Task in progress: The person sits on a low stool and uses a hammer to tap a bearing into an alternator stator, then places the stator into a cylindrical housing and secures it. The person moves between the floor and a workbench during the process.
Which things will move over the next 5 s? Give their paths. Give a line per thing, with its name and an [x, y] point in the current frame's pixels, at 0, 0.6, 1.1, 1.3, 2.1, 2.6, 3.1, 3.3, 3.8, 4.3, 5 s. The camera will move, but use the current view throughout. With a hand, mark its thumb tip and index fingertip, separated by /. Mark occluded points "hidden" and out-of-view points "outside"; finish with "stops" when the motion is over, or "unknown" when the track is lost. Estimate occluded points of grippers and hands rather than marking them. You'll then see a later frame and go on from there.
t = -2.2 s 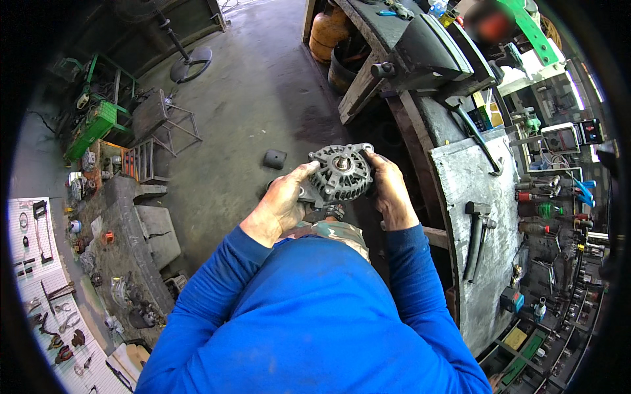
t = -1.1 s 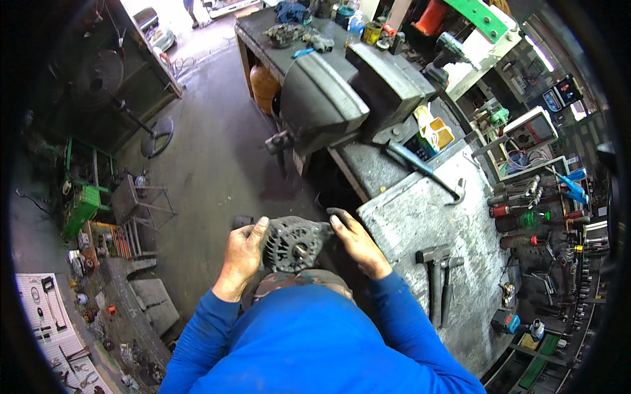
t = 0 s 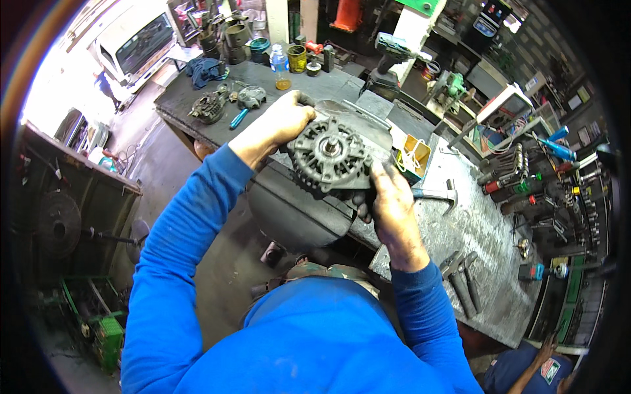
alternator housing with rotor: [331, 155] [327, 161] [315, 163] [313, 161] [326, 309] [302, 352] [296, 354] [308, 346] [305, 332] [304, 330] [296, 345]
dark steel pipe sleeve: hidden hidden hidden hidden [293, 301] [293, 301] [293, 301] [293, 301] [296, 300] [308, 236] hidden
left hand: [313, 113]/[311, 109] [298, 129]/[297, 121] [280, 129]/[281, 133] [285, 125]/[281, 130] [309, 308]/[330, 295] [286, 359]/[298, 341] [290, 357]/[291, 344] [296, 346]/[300, 335] [295, 330]/[301, 320] [289, 331]/[295, 317] [288, 347]/[288, 334]
right hand: [376, 159]/[365, 163] [369, 170]/[357, 187] [360, 166]/[344, 187] [349, 170]/[342, 192] [333, 320]/[344, 306] [317, 368]/[317, 361] [307, 300]/[316, 295] [302, 300]/[316, 294] [304, 298]/[310, 298] [314, 224]/[313, 227] [291, 320]/[273, 310]

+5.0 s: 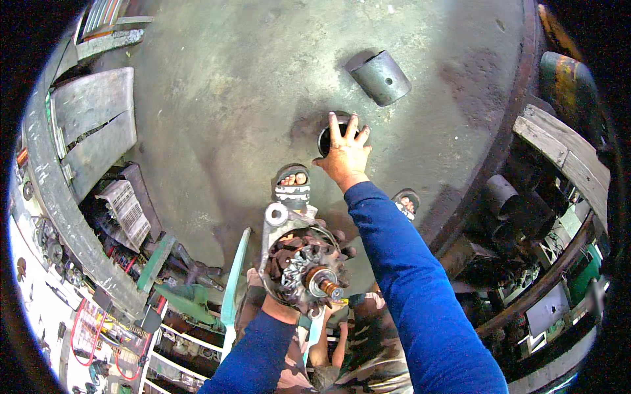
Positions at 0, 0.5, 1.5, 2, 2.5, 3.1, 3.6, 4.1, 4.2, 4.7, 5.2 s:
alternator housing with rotor: [304, 264] [290, 214] [349, 209] [283, 227] [323, 204] [315, 221] [324, 231] [339, 211] [346, 219] [342, 221] [340, 230]
long steel pipe sleeve with hole: [337, 136] [422, 179] [420, 354] [360, 275] [414, 335] outside outside outside outside outside [391, 389]
left hand: [277, 232]/[317, 221] [249, 180]/[311, 177] [332, 173]/[385, 165] [269, 191]/[305, 173] [306, 165]/[344, 167] [306, 195]/[353, 201] [341, 255]/[382, 226] [315, 221]/[374, 209] [320, 227]/[382, 221] [332, 214]/[389, 212] unknown
right hand: [322, 161]/[331, 114] [452, 194]/[437, 172] [411, 356]/[498, 275] [382, 298]/[410, 208] [396, 330]/[469, 256] [357, 361]/[436, 359] [349, 370]/outside [363, 364]/[448, 381] [360, 365]/[449, 381] [373, 360]/[469, 355] [353, 387]/[471, 360]

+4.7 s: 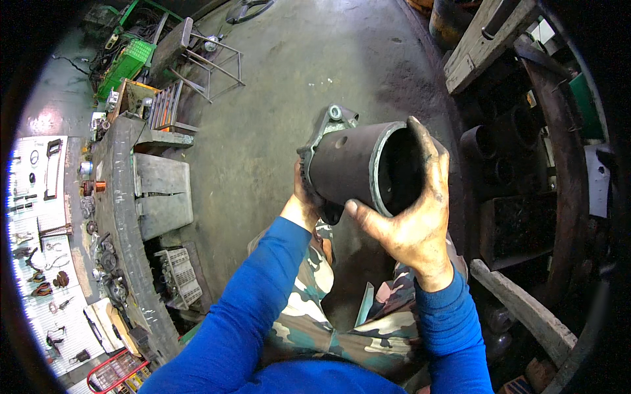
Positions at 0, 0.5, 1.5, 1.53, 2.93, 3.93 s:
alternator housing with rotor: [319, 153] [320, 158] [322, 168] [320, 164] [312, 164] [248, 240]
long steel pipe sleeve with hole: [363, 167] [346, 158] [327, 148] [327, 145] [493, 175] [497, 187]
right hand: [360, 204]/[415, 123] [359, 259]/[409, 115] [356, 229]/[435, 113] [358, 227]/[415, 130] [478, 181]/[483, 183] [357, 147]/[364, 162]

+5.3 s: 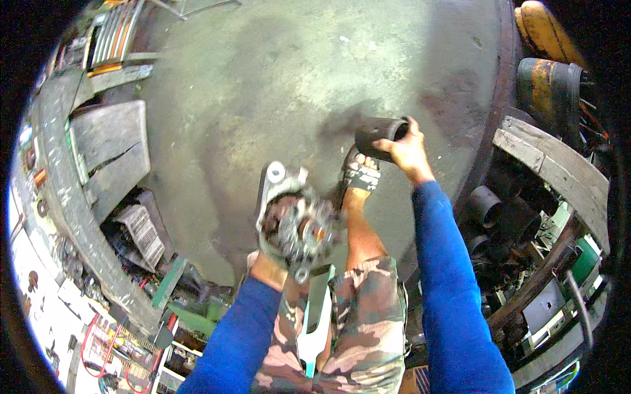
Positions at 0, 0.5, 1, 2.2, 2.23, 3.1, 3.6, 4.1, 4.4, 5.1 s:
alternator housing with rotor: [296, 225] [293, 209] [318, 254] [344, 291] [345, 293] [306, 306] [311, 304] [342, 325] [317, 289] [336, 258]
short steel pipe sleeve with holes: [381, 138] [354, 314] [355, 370] [362, 393] [363, 393] [336, 367] [334, 376] [346, 382] [371, 349] [389, 295]
left hand: [294, 210]/[312, 199] [270, 192]/[298, 182] [320, 259]/[359, 246] [346, 300]/[370, 283] [347, 301]/[372, 285] [302, 301]/[347, 293] [307, 300]/[350, 297] [331, 329]/[383, 311] [325, 268]/[372, 247] [321, 247]/[364, 230]
right hand: [380, 146]/[406, 116] [362, 333]/[414, 255] [355, 348]/[391, 352] [336, 368]/[370, 392] [336, 368]/[372, 392] [311, 347]/[333, 377] [307, 353]/[326, 385] [301, 391]/outside [341, 350]/[401, 327] [402, 295]/[433, 242]

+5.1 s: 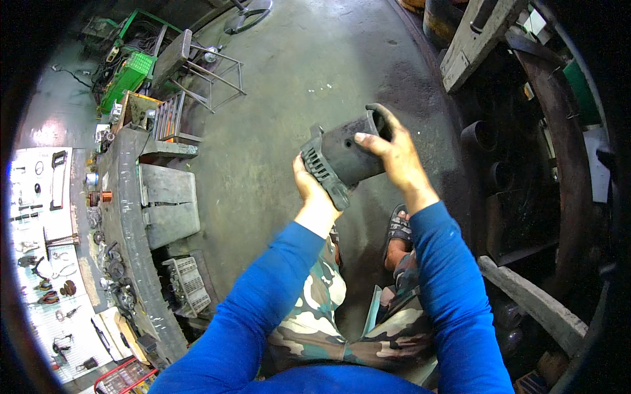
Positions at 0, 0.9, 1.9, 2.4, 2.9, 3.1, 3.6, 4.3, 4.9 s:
alternator housing with rotor: [321, 172] [290, 159] [311, 172] [301, 160] [305, 157] [308, 160] [304, 166] [300, 169] [289, 148]
short steel pipe sleeve with holes: [355, 150] [320, 158] [365, 199] [382, 201] [388, 117] [360, 125] [331, 129] [334, 176] [318, 183]
left hand: [298, 152]/[328, 138] [281, 144]/[321, 132] [293, 148]/[310, 141] [289, 143]/[308, 132] [281, 142]/[309, 128] [290, 144]/[318, 131] [302, 140]/[331, 126] [290, 143]/[339, 140] [284, 158]/[326, 140]
right hand: [360, 138]/[371, 110] [329, 197]/[340, 114] [401, 159]/[365, 167] [419, 167]/[372, 165] [435, 116]/[428, 120] [381, 124]/[395, 140] [342, 150]/[367, 151] [342, 217]/[348, 136] [335, 229]/[315, 194]

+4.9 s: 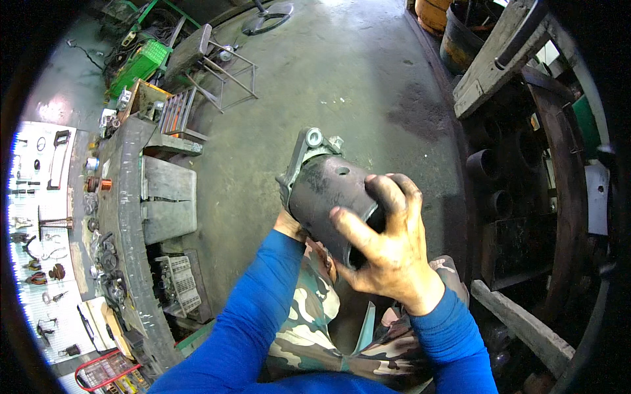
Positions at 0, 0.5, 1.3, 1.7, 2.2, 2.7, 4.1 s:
alternator housing with rotor: [305, 163] [307, 168] [309, 178] [332, 176] [326, 180] [323, 172] [313, 169]
short steel pipe sleeve with holes: [335, 205] [340, 205] [346, 194] [376, 189] [373, 196] [368, 177] [433, 155]
left hand: [299, 173]/[342, 159] [297, 166]/[341, 159] [308, 157]/[344, 159] [330, 159]/[351, 154] [307, 157]/[335, 156] [312, 163]/[340, 161] [292, 157]/[318, 146]
right hand: [346, 250]/[333, 216] [343, 246]/[343, 205] [352, 227]/[372, 163] [381, 187]/[400, 162] [388, 184]/[389, 167] [376, 168]/[387, 154] [445, 160]/[459, 139]

